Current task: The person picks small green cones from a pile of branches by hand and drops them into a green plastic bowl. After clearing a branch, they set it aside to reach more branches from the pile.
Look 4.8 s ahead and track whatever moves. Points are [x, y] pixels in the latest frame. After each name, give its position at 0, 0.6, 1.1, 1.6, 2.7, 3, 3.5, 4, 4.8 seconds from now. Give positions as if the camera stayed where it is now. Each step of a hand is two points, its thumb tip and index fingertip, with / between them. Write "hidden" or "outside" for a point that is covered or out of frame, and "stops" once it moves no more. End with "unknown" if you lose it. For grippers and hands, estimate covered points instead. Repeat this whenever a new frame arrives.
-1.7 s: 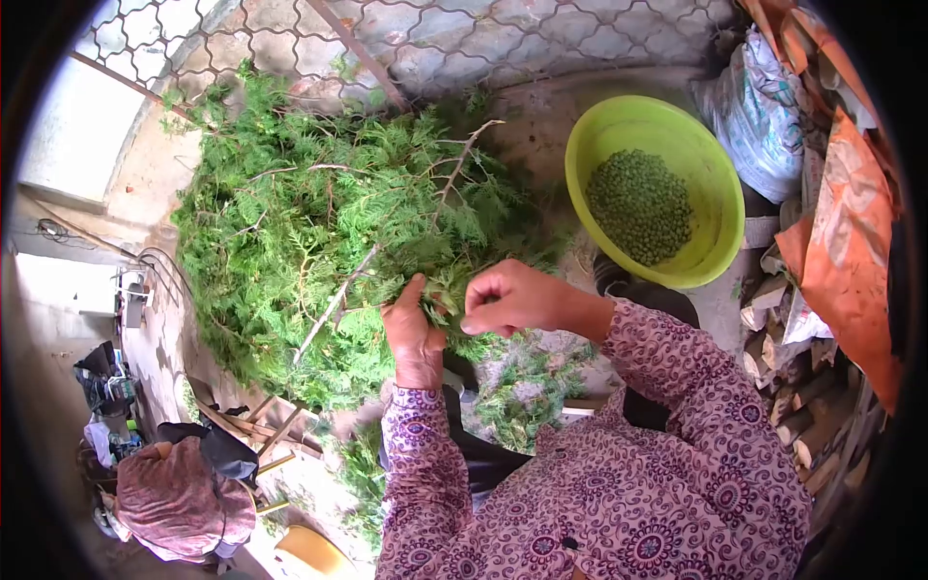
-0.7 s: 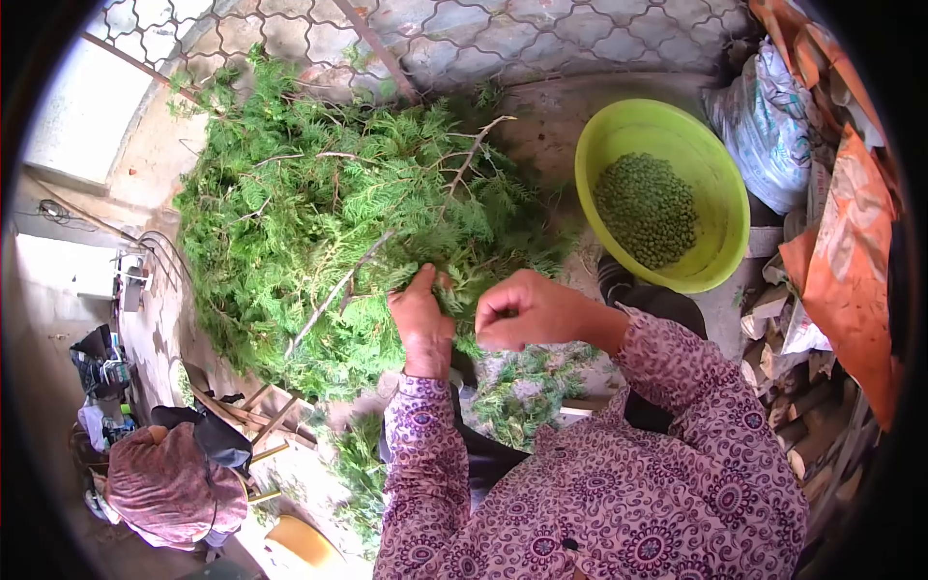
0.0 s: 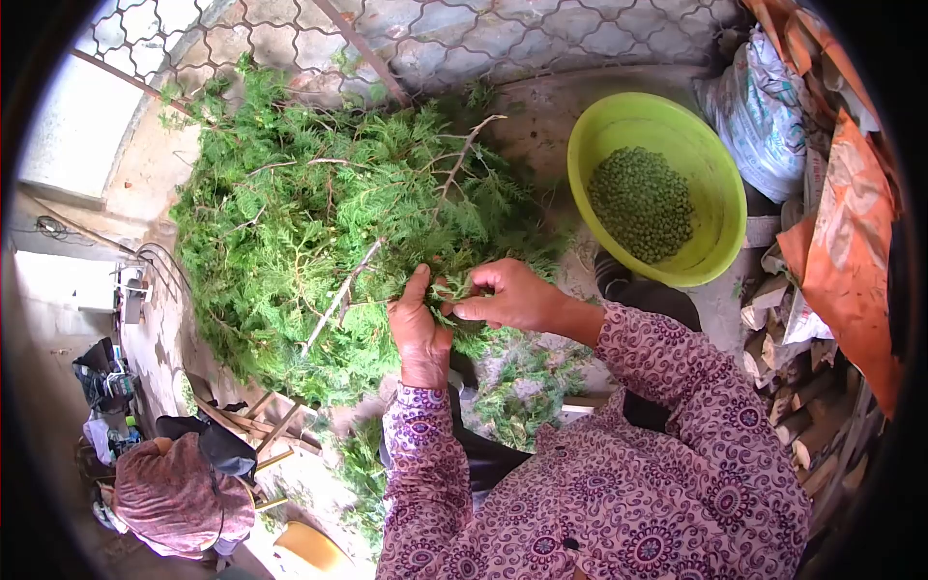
leafy cypress branch with pale broken stem: [423, 271] [431, 270] [447, 268] [456, 284] [496, 300] [496, 281] [478, 269] [483, 271] [475, 261]
left hand: [423, 270]/[424, 262] [390, 276]/[406, 263] [417, 276]/[450, 261] [420, 290]/[442, 276] [495, 323]/[499, 298] [496, 309]/[500, 295] [483, 289]/[485, 275] [489, 300]/[490, 284] [494, 287]/[500, 284]
right hand: [461, 316]/[471, 313] [616, 167]/[614, 152] [505, 280]/[478, 254] [517, 272]/[502, 272] [526, 293]/[513, 295] [521, 224]/[515, 208] [493, 265]/[517, 264] [504, 277]/[511, 295] [487, 281]/[510, 292]

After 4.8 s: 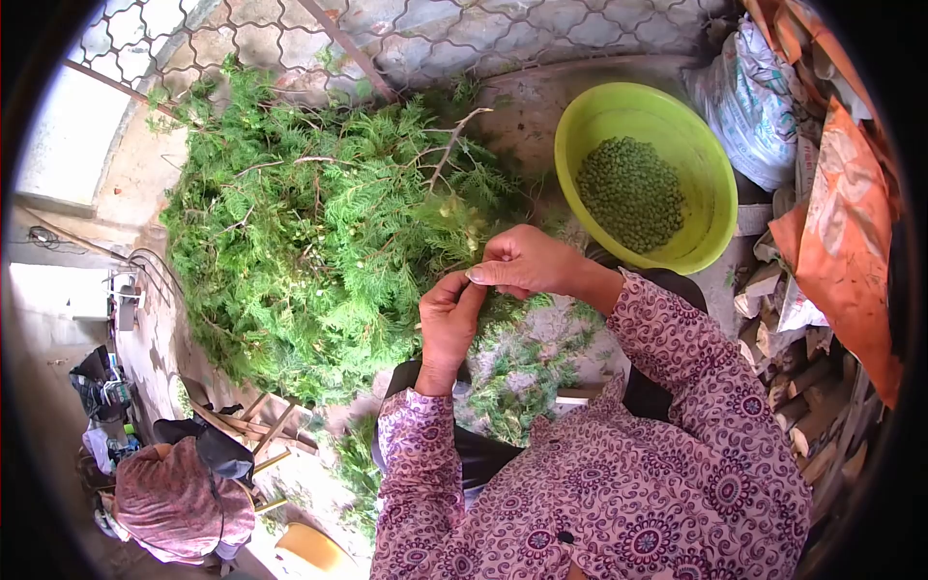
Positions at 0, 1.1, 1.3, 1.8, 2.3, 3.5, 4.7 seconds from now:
left hand: [481, 280]/[487, 277] [473, 278]/[475, 267] [477, 279]/[480, 271] [472, 284]/[475, 273] [462, 277]/[461, 264] [486, 275]/[488, 283] [487, 281]/[487, 276]
right hand: [474, 274]/[497, 285] [476, 281]/[492, 280] [470, 278]/[496, 280] [480, 281]/[496, 291] [487, 271]/[497, 288] [479, 274]/[499, 270] [506, 253]/[499, 255]

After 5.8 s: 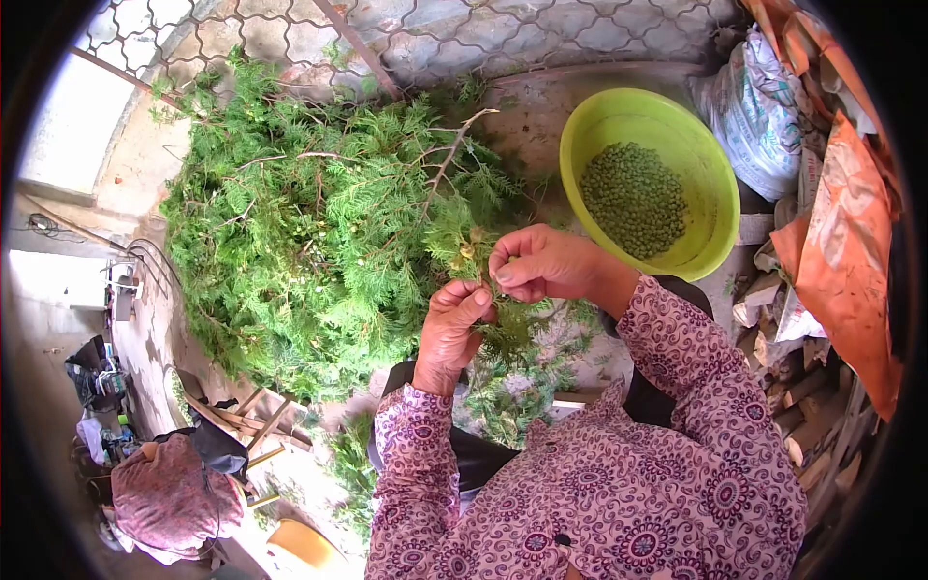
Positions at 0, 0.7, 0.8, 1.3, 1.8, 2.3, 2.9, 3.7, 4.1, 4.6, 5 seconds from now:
left hand: [484, 292]/[487, 288] [473, 272]/[479, 275] [475, 273]/[482, 277] [479, 284]/[486, 287] [456, 281]/[464, 286] [465, 284]/[473, 285] [471, 297]/[484, 291] [464, 278]/[463, 276] [463, 281]/[471, 295] [469, 283]/[469, 283] [493, 288]/[497, 287]
right hand: [504, 278]/[500, 277] [531, 237]/[529, 223] [514, 264]/[511, 245] [500, 286]/[504, 284] [498, 277]/[492, 272] [495, 296]/[488, 282] [491, 283]/[497, 294] [485, 297]/[490, 282] [490, 294]/[494, 291] [509, 247]/[497, 248] [492, 274]/[497, 275]

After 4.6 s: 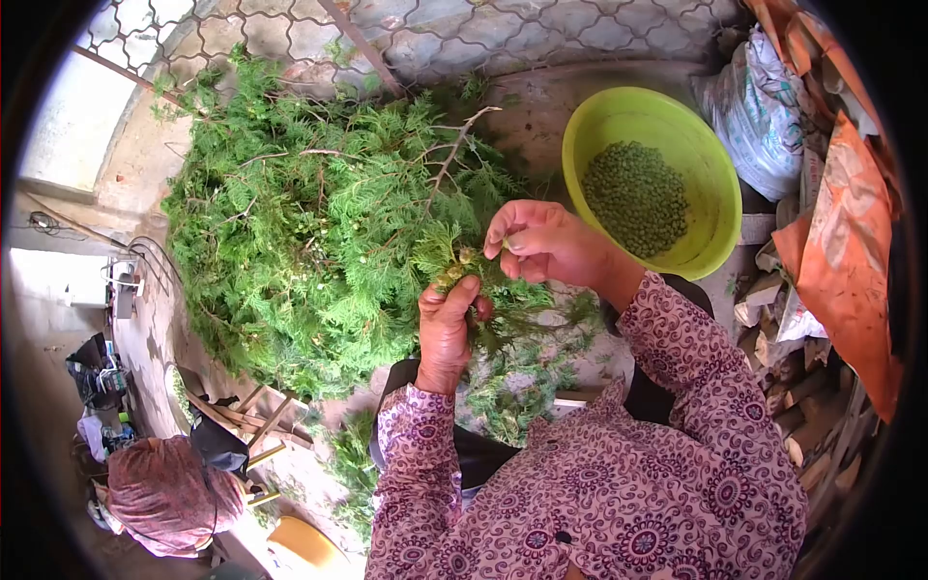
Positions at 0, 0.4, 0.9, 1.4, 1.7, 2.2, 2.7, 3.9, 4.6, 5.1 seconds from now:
leafy cypress branch with pale broken stem: [458, 267] [473, 265] [477, 274] [475, 276] [475, 266] [483, 279] [484, 273] [499, 301] [426, 294] [370, 327]
left hand: [472, 280]/[472, 280] [496, 285]/[500, 285] [485, 294]/[486, 288] [477, 297]/[483, 295] [484, 276]/[490, 276] [501, 305]/[508, 303] [507, 291]/[515, 293] [505, 307]/[514, 302] [315, 339]/[319, 335] [266, 432]/[271, 426]
right hand: [512, 244]/[500, 245] [495, 271]/[499, 272] [499, 257]/[501, 267] [524, 234]/[515, 234] [508, 266]/[504, 260] [509, 279]/[512, 286] [506, 285]/[507, 270] [518, 270]/[533, 291] [662, 142]/[655, 133] [672, 157]/[668, 149]

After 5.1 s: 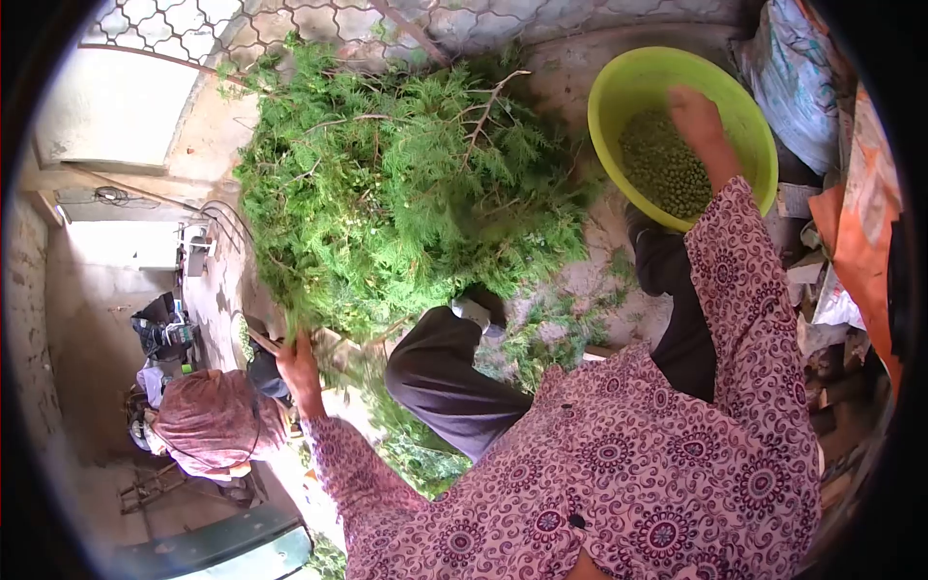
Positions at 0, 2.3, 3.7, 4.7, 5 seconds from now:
leafy cypress branch with pale broken stem: [399, 254] [364, 196] [429, 203] [444, 183] [446, 184]
left hand: [300, 334]/[306, 331] [333, 250]/[340, 231] [458, 251]/[449, 232] [453, 200]/[450, 186] [442, 191]/[442, 194]
right hand: [675, 103]/[672, 96] [587, 126]/[594, 122] [473, 217]/[481, 211] [480, 202]/[478, 196] [475, 131]/[473, 122]

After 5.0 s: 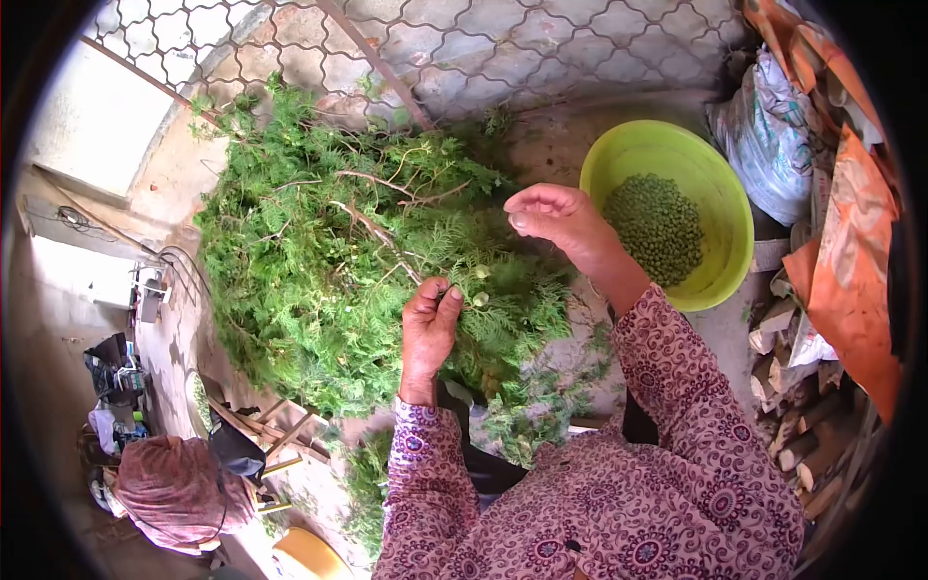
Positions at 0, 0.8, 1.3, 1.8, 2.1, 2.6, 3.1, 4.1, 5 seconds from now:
leafy cypress branch with pale broken stem: [464, 283] [464, 286] [437, 297] [444, 306] [458, 295] [453, 302] [463, 305] [439, 296] [438, 284]
left hand: [460, 290]/[460, 294] [479, 304]/[483, 318] [397, 283]/[410, 284] [398, 282]/[414, 284] [474, 313]/[473, 294] [474, 329]/[477, 316] [473, 338]/[470, 320] [414, 308]/[404, 285] [424, 284]/[412, 264]
right hand: [512, 231]/[504, 218] [488, 272]/[495, 293] [502, 333]/[495, 311] [479, 355]/[485, 335] [483, 305]/[487, 314] [473, 320]/[494, 328] [481, 328]/[486, 341] [552, 242]/[544, 234] [474, 324]/[477, 326]

